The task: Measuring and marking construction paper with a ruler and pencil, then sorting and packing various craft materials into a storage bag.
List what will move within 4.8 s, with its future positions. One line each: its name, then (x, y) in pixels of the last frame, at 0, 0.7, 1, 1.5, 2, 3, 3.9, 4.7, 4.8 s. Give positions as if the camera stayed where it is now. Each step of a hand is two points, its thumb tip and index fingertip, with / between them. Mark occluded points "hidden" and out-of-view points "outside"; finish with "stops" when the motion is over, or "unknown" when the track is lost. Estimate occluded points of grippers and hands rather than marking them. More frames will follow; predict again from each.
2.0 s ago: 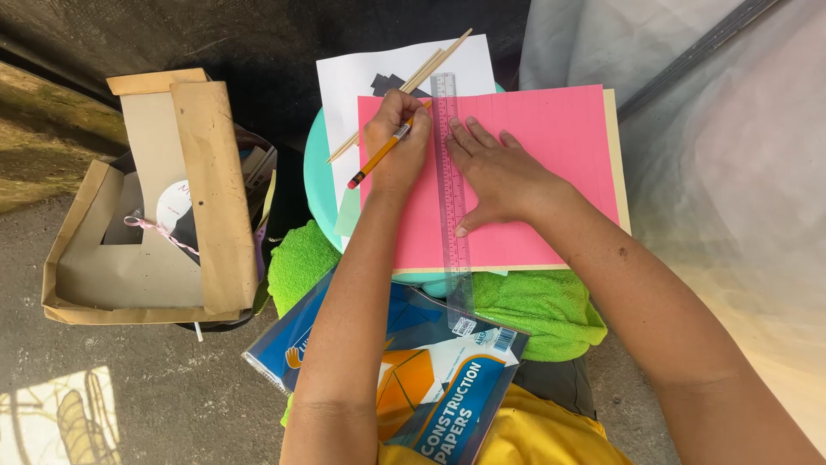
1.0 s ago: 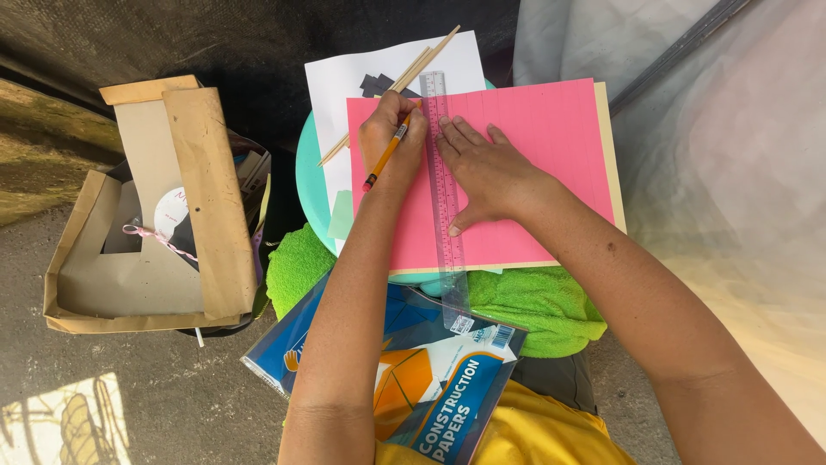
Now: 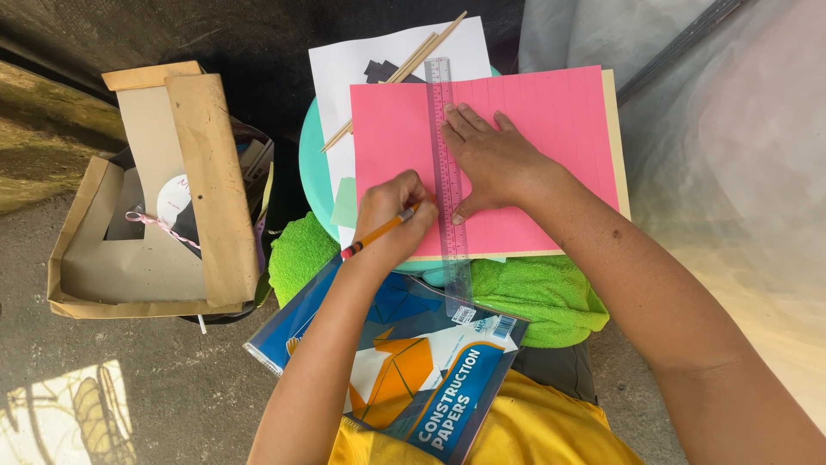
yellow pencil: (385, 229) (380, 272) (377, 272) (363, 232) (404, 244) (413, 190) (378, 162) (382, 140) (386, 138)
clear plastic ruler: (449, 187) (448, 187) (448, 188) (450, 188) (448, 190) (443, 195) (447, 203) (436, 199) (437, 197)
left hand: (426, 204)/(428, 208) (425, 256)/(426, 266) (424, 256)/(427, 267) (365, 184)/(360, 172) (400, 198)/(397, 189) (408, 150)/(414, 137) (378, 131)/(369, 107) (370, 116)/(365, 100) (373, 114)/(366, 94)
right hand: (458, 226)/(446, 127) (456, 228)/(445, 126) (455, 228)/(446, 127) (457, 227)/(446, 126) (458, 225)/(442, 123) (448, 233)/(446, 138) (450, 248)/(462, 159) (442, 240)/(440, 154) (444, 237)/(441, 151)

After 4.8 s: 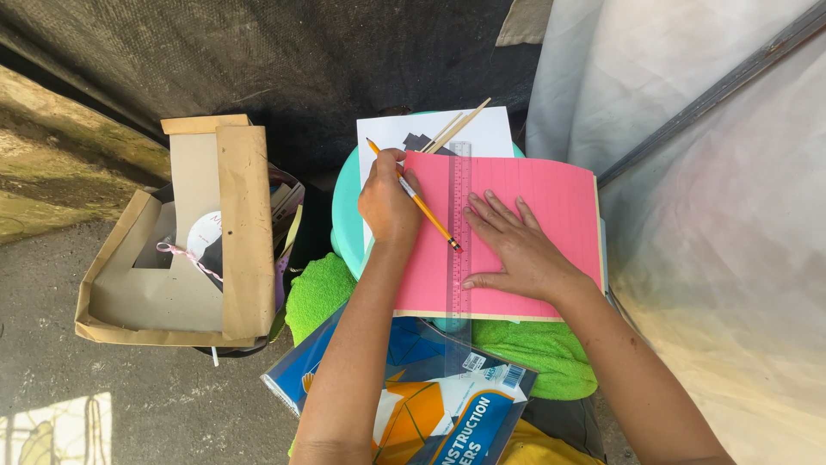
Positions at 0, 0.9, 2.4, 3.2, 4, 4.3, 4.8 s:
yellow pencil: (414, 196) (444, 230) (441, 229) (441, 228) (441, 227) (442, 226) (413, 198)
left hand: (404, 175)/(401, 158) (448, 204)/(459, 187) (448, 206)/(458, 191) (449, 203)/(458, 189) (447, 205)/(456, 190) (451, 200)/(457, 187) (443, 171)/(447, 163)
right hand: (463, 290)/(464, 211) (471, 282)/(469, 203) (470, 259)/(467, 195) (466, 278)/(469, 196) (467, 276)/(464, 191) (465, 280)/(465, 193) (470, 284)/(466, 183)

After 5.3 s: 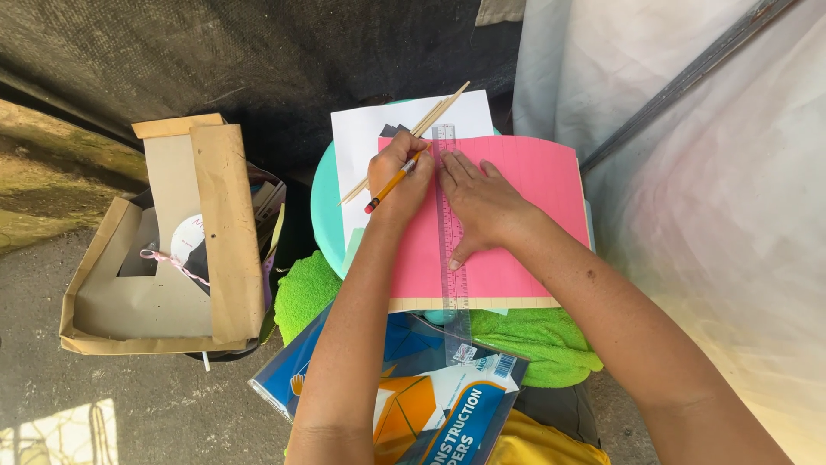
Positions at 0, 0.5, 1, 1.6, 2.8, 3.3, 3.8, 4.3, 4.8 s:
yellow pencil: (396, 180) (403, 181) (403, 189) (390, 268) (378, 308) (381, 258) (396, 251) (415, 234) (417, 234)
left hand: (420, 154)/(428, 149) (424, 155)/(431, 150) (425, 160)/(431, 158) (425, 245)/(430, 247) (423, 295)/(427, 305) (378, 219)/(379, 207) (393, 217)/(391, 201) (417, 202)/(422, 187) (422, 202)/(429, 189)

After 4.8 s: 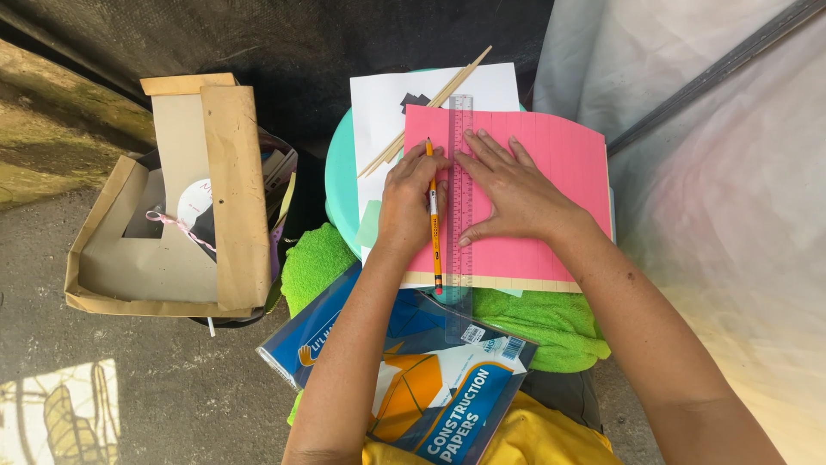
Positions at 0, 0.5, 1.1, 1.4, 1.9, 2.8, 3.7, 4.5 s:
yellow pencil: (434, 216) (435, 218) (435, 219) (435, 219) (434, 218) (433, 219) (435, 221) (401, 174)
left hand: (441, 182)/(449, 168) (442, 183)/(453, 171) (442, 186)/(454, 174) (442, 186)/(455, 174) (442, 186)/(455, 174) (438, 187)/(454, 175) (437, 188)/(454, 174) (436, 142)/(439, 134)

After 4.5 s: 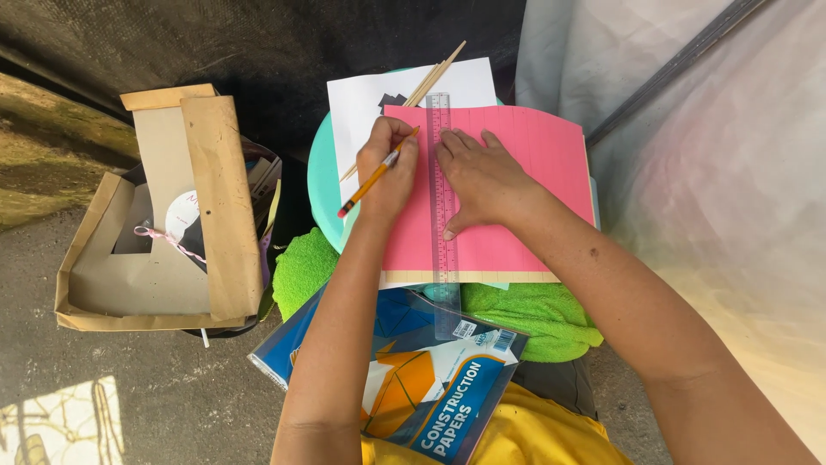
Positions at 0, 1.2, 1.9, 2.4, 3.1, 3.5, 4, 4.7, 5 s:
yellow pencil: (378, 173) (398, 158) (398, 161) (390, 215) (372, 284) (370, 289) (362, 281) (389, 245) (392, 234)
left hand: (411, 139)/(414, 131) (419, 128)/(427, 122) (420, 126)/(426, 123) (423, 193)/(426, 190) (415, 265)/(422, 271) (417, 271)/(421, 279) (412, 273)/(420, 278) (393, 205)/(395, 185) (394, 196)/(394, 173)

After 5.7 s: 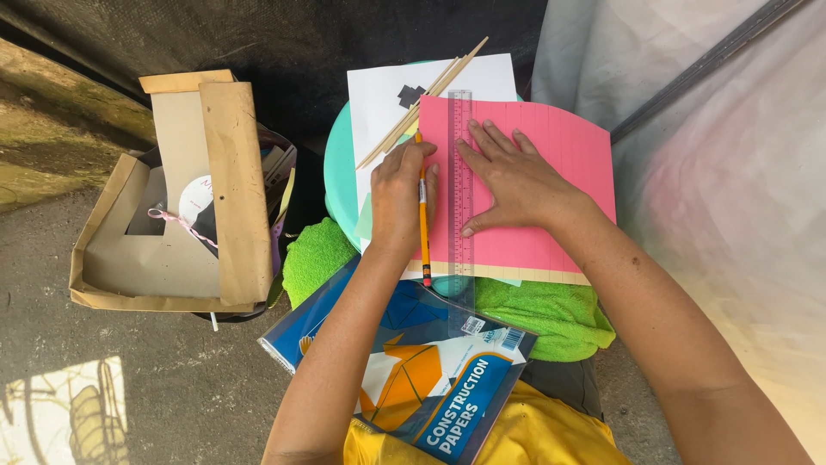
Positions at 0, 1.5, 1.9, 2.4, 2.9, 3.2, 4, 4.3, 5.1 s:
left hand: (431, 165)/(435, 148) (444, 170)/(456, 154) stops

